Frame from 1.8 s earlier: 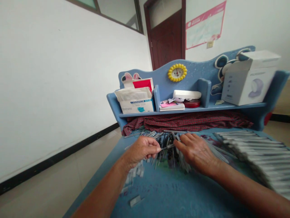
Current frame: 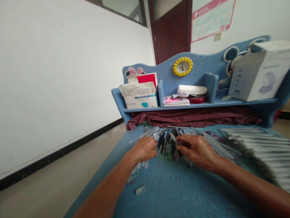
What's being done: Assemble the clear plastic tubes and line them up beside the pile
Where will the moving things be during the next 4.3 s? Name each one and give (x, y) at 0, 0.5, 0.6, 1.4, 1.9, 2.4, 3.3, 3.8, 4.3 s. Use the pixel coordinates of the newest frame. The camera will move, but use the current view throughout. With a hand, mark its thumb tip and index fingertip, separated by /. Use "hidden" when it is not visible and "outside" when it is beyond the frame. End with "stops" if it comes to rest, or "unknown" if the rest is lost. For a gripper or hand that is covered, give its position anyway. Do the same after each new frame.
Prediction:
clear plastic pen tube: (178, 144) (178, 141) (178, 141) (178, 145) (177, 146) (177, 147) (177, 150) stops
left hand: (156, 153)/(153, 156) (170, 152)/(172, 151) (171, 154)/(174, 153) (168, 136)/(167, 136) (168, 135)/(168, 134) (167, 138)/(169, 136) (168, 141)/(168, 142) stops
right hand: (180, 147)/(175, 146) (180, 144)/(177, 144) (180, 145)/(176, 144) (180, 147)/(177, 149) (180, 149)/(175, 150) (179, 150)/(176, 153) (181, 153)/(180, 159) stops

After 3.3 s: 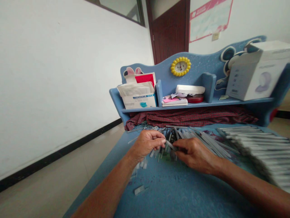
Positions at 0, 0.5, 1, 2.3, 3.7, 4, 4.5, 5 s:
clear plastic pen tube: (176, 150) (176, 151) (176, 152) (176, 152) (176, 151) (176, 152) (178, 156) (178, 158)
right hand: (179, 153)/(178, 158) (178, 154)/(176, 159) (179, 155)/(178, 160) (179, 155)/(175, 159) (178, 154)/(174, 157) (179, 154)/(176, 159) (177, 156)/(172, 159) (176, 158)/(171, 160)

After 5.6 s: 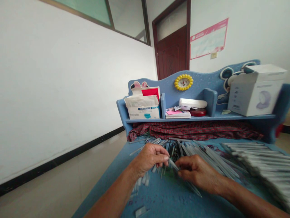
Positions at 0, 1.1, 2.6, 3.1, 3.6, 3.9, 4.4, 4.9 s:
clear plastic pen tube: (183, 175) (185, 184) (190, 164) (186, 163) (193, 145) (190, 147) (191, 149) (193, 149)
clear plastic pen cap: hidden hidden hidden hidden (172, 159) (175, 159) (175, 155) (179, 154)
left hand: (170, 158)/(169, 159) (170, 159)/(170, 159) (158, 166)/(155, 169) (157, 168)/(158, 172) (173, 162)/(174, 163) (176, 161)/(176, 162) (176, 159)/(178, 158) (176, 158)/(177, 164)
right hand: (182, 177)/(177, 178) (178, 177)/(178, 179) (184, 156)/(192, 165) (184, 157)/(190, 165) (192, 146)/(192, 144) (190, 148)/(189, 147) (191, 150)/(189, 149) (190, 146)/(190, 150)

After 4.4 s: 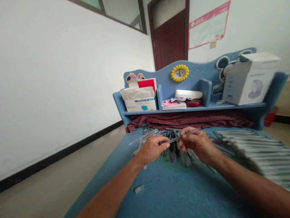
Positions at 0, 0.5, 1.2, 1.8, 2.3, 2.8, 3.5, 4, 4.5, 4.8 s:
clear plastic pen tube: (184, 136) (185, 136) (184, 136) (184, 138) (183, 137) (179, 145) (281, 148) hidden hidden hidden
clear plastic pen cap: (169, 142) (172, 141) (171, 140) (173, 145) (173, 143) (173, 146) hidden hidden hidden hidden
left hand: (170, 145)/(172, 145) (169, 144)/(171, 150) (169, 142)/(169, 146) (172, 147)/(168, 156) (173, 145)/(165, 154) (175, 147)/(168, 156) (179, 154)/(171, 162) (176, 153)/(169, 160) (165, 146)/(163, 151) (163, 146)/(163, 149)
right hand: (182, 136)/(182, 136) (182, 133)/(182, 137) (182, 133)/(183, 136) (183, 134)/(184, 138) (182, 127)/(180, 141) (181, 149)/(178, 148) (271, 145)/(263, 148) (273, 148)/(263, 149) (210, 152)/(210, 154) (185, 149)/(184, 150)

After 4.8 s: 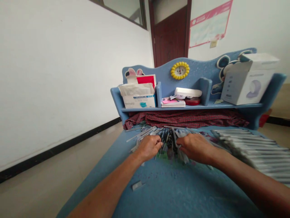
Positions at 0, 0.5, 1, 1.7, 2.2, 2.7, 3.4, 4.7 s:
clear plastic pen tube: hidden hidden hidden (174, 129) (181, 130) (183, 127) (182, 127) (177, 137)
thin pen ink refill: hidden hidden hidden hidden hidden hidden (166, 140) (162, 122)
left hand: (161, 143)/(161, 147) (167, 147)/(170, 144) (174, 138)/(172, 141) (174, 131)/(173, 133) (179, 132)/(180, 135) (175, 142)/(176, 140) (171, 139)/(171, 138) (155, 112)/(154, 113)
right hand: (183, 147)/(182, 148) (185, 139)/(184, 141) (184, 139)/(185, 140) (184, 134)/(184, 137) (178, 127)/(178, 131) (184, 120)/(186, 126) (185, 121)/(186, 126) (181, 142)/(178, 143)

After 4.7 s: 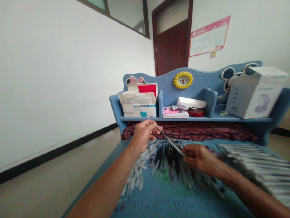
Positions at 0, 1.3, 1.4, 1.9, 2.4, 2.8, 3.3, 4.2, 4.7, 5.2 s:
clear plastic pen tube: (182, 154) (184, 151) (184, 151) (183, 153) (181, 151) (181, 152) (182, 153) (187, 149) (188, 149) (184, 156)
thin pen ink refill: (166, 136) (159, 131) (160, 131) (161, 132) (173, 141) (180, 150) hidden hidden hidden hidden
left hand: (158, 125)/(157, 126) (146, 115)/(144, 116) (147, 116)/(145, 117) (150, 117)/(150, 119) (166, 129)/(165, 131) (171, 134)/(172, 136) (173, 138)/(177, 134) (172, 164)/(173, 165) (173, 164)/(173, 166) (169, 141)/(170, 137)
right hand: (186, 161)/(184, 162) (186, 155)/(187, 160) (185, 155)/(187, 161) (184, 156)/(187, 162) (182, 157)/(184, 161) (181, 160)/(182, 160) (182, 159)/(184, 160) (186, 153)/(189, 155) (186, 153)/(188, 156) (184, 160)/(186, 162)

